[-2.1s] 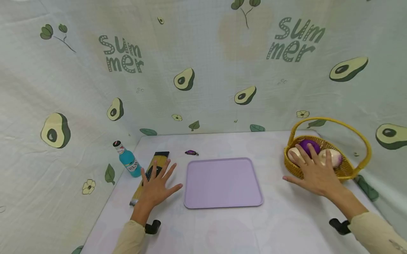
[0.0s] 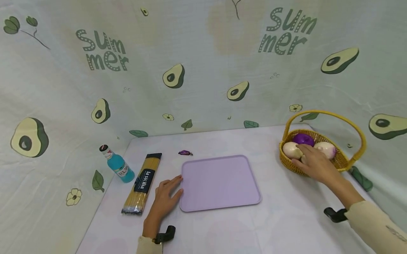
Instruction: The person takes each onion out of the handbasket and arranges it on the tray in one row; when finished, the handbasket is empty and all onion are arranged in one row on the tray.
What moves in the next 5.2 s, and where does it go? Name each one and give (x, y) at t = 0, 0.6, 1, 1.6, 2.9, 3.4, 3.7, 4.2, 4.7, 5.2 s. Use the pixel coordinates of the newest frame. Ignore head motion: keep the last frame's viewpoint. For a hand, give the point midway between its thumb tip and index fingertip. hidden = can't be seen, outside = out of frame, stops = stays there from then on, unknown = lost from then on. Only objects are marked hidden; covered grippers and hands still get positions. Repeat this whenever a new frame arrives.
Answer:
right hand: (299, 154) (300, 152) (300, 150) (297, 149) (293, 149) (293, 149) (294, 147) (297, 145) stops

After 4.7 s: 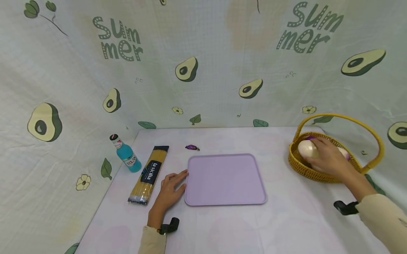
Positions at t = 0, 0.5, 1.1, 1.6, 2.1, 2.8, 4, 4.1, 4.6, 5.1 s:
white onion with purple tinge: (307, 149) (307, 150) (304, 150) (301, 151) (296, 151) (290, 152) (282, 153) (282, 153) (280, 153) (277, 154)
right hand: (313, 149) (312, 150) (309, 151) (305, 152) (299, 153) (294, 154) (286, 155) (285, 155) (283, 156) (281, 156)

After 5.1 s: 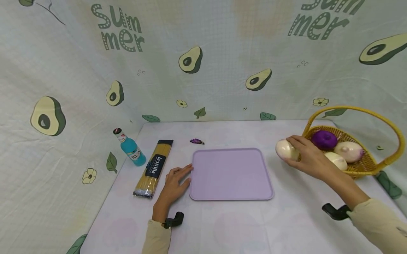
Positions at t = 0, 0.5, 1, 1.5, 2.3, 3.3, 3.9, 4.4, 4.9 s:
white onion with purple tinge: (286, 150) (284, 150) (282, 151) (280, 152) (276, 152) (272, 152) (270, 154) (267, 154) (265, 154)
right hand: (290, 152) (287, 152) (285, 153) (283, 154) (279, 154) (275, 154) (273, 155) (270, 156) (268, 157)

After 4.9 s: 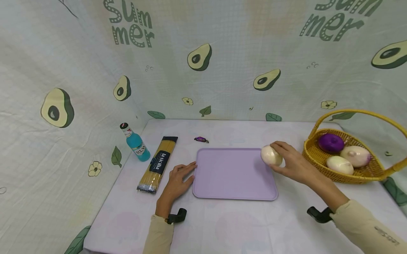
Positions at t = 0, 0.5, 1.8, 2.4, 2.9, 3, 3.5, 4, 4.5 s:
white onion with purple tinge: (271, 155) (268, 156) (263, 157) (259, 158) (254, 158) (253, 158) (250, 158) (246, 158) (239, 158)
right hand: (274, 158) (272, 158) (266, 159) (262, 160) (257, 160) (256, 160) (252, 160) (248, 160) (240, 160)

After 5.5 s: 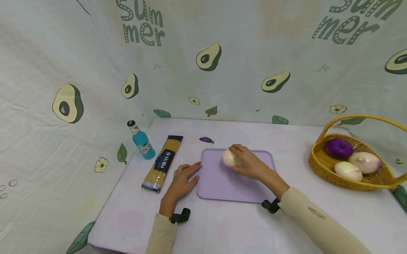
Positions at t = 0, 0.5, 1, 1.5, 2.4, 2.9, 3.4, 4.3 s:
white onion with purple tinge: (231, 158) (222, 158) (217, 157) (213, 156) (208, 154) (206, 152) (206, 152) (209, 153)
right hand: (232, 160) (223, 160) (218, 158) (214, 157) (209, 154) (207, 152) (207, 152) (233, 158)

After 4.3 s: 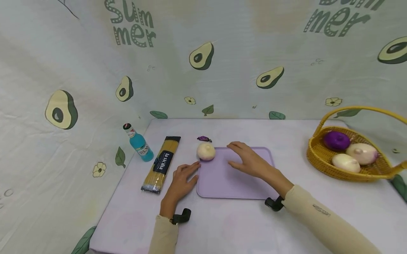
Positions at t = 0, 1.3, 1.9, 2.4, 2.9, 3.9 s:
right hand: (229, 156) (267, 161) (280, 163) (297, 163) (312, 161) (347, 156)

